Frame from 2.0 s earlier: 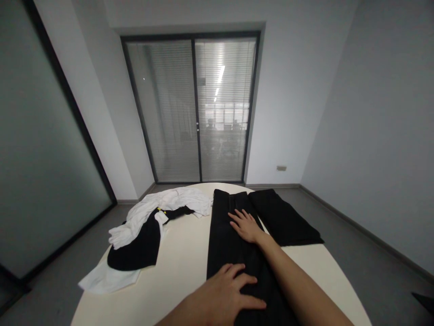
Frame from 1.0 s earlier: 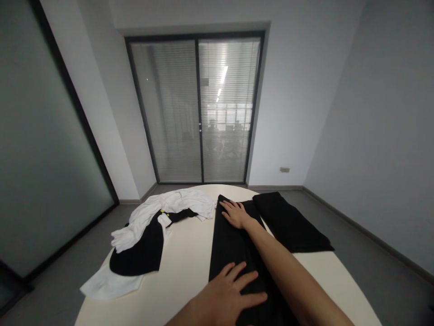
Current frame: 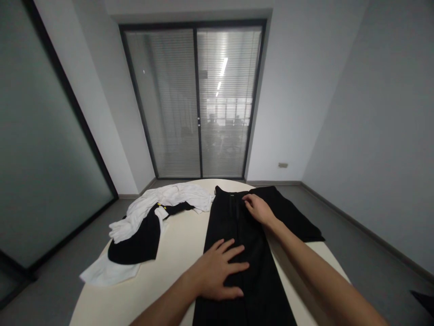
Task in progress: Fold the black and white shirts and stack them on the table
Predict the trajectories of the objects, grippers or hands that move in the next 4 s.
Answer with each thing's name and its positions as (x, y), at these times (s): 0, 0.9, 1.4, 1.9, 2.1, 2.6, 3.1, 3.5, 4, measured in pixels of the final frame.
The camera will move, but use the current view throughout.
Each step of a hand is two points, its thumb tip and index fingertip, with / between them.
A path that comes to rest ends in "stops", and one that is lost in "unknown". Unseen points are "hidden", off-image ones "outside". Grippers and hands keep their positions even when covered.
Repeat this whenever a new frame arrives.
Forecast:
black trousers: (243, 249) (236, 258) (235, 252) (235, 248) (235, 247) (235, 238) (237, 253) (238, 255) (240, 272)
left hand: (243, 300)/(250, 266) (217, 294)/(221, 275) (220, 307)/(221, 284) outside outside (220, 311)/(226, 265) (219, 303)/(210, 300) (222, 257)/(225, 258) (220, 261)/(220, 273)
right hand: (246, 203)/(242, 200) (243, 254)/(244, 251) (247, 283)/(244, 269) outside/(253, 325) outside (247, 266)/(248, 267) (260, 300)/(266, 292) (249, 252)/(250, 253) (251, 269)/(255, 269)

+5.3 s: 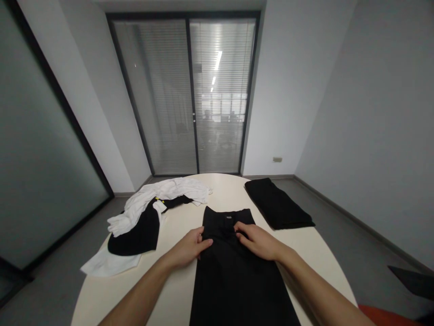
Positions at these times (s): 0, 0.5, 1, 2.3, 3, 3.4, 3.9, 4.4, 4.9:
black trousers: (236, 267) (236, 266) (234, 266) (236, 261) (238, 261) (239, 262) (234, 245) (235, 251) (233, 252)
left hand: (217, 240)/(216, 237) (214, 234)/(211, 235) (212, 225)/(211, 227) (203, 230)/(208, 219) (202, 228)/(204, 216) (223, 248)/(222, 228) (248, 321)/(270, 290) outside outside/(281, 318)
right hand: (239, 234)/(235, 235) (241, 232)/(239, 235) (238, 224)/(235, 225) (254, 217)/(254, 205) (249, 214)/(243, 210) (237, 226)/(234, 214) (235, 220)/(234, 209) (235, 220)/(234, 210) (236, 226)/(235, 213)

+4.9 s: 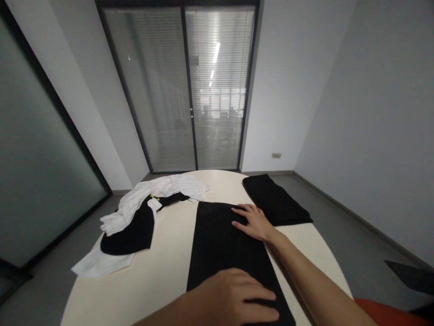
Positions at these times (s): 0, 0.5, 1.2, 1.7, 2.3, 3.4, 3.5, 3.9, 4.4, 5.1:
black trousers: (229, 250) (228, 253) (226, 261) (225, 261) (224, 258) (219, 234) (220, 236) (224, 243) (224, 243) (224, 247)
right hand: (233, 223)/(232, 210) (232, 226)/(230, 211) (239, 217)/(237, 209) (242, 220)/(243, 216) (242, 215)/(245, 210) (249, 219)/(251, 214) (252, 225)/(253, 219) (261, 233)/(260, 229) (247, 248)/(246, 245) (237, 223)/(234, 210)

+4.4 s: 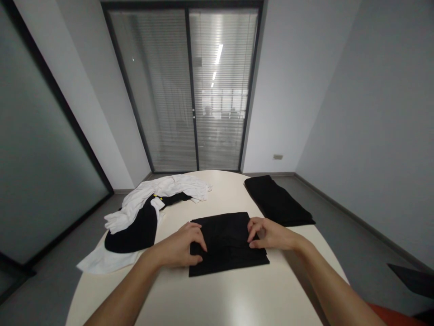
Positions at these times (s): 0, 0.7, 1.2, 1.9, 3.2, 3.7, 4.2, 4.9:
black trousers: (227, 243) (225, 244) (218, 248) (230, 244) (259, 192) (274, 189) (272, 192) (275, 193)
left hand: (199, 263)/(205, 253) (209, 260)/(212, 222) (205, 235)/(207, 226) (220, 255)/(221, 227) (224, 244)/(221, 222) (223, 244)/(221, 222) unknown
right hand: (250, 248)/(249, 244) (240, 223)/(236, 210) (239, 267)/(223, 234) (233, 234)/(233, 214) (258, 184)/(252, 178) (277, 181)/(275, 176) (264, 179)/(266, 177) (255, 188)/(255, 186)

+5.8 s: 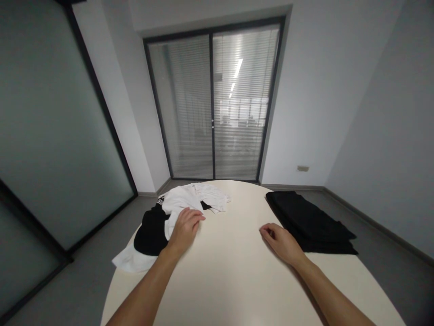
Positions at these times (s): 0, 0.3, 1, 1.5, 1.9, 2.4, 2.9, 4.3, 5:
plain white shirt: (189, 201) (207, 224) (222, 255) (233, 265) (235, 270) (237, 271) (240, 275) (240, 269) (244, 261)
left hand: (197, 222)/(205, 221) (241, 269)/(248, 265) (216, 233)/(215, 220) (232, 254)/(227, 262) (214, 236)/(213, 220) (195, 234)/(192, 236) (209, 234)/(209, 233) (198, 212)/(199, 213) (205, 224)/(200, 202)
right hand: (263, 230)/(261, 234) (256, 235)/(252, 232) (245, 270)/(248, 277) (245, 254)/(238, 243) (252, 240)/(250, 232) (266, 245)/(269, 246) (259, 246)/(261, 248) (278, 222)/(282, 225) (272, 226)/(277, 206)

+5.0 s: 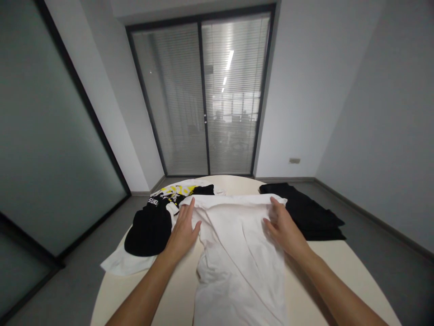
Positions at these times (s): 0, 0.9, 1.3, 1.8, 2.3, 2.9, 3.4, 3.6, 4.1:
plain white shirt: (237, 255) (236, 260) (231, 259) (232, 257) (233, 251) (235, 249) (235, 243) (233, 240) (229, 236)
left hand: (198, 221)/(192, 199) (195, 231)/(188, 225) (182, 221)/(183, 215) (188, 228)/(188, 219) (193, 225)/(190, 202) (192, 222)/(191, 211) (205, 246)/(209, 229) (205, 247)/(207, 236) (196, 224)/(196, 224)
right hand: (265, 218)/(270, 199) (266, 228)/(271, 225) (265, 228)/(259, 218) (267, 219)/(267, 224) (263, 228)/(259, 208) (268, 226)/(262, 215) (265, 236)/(256, 221) (264, 232)/(259, 224) (255, 262)/(255, 258)

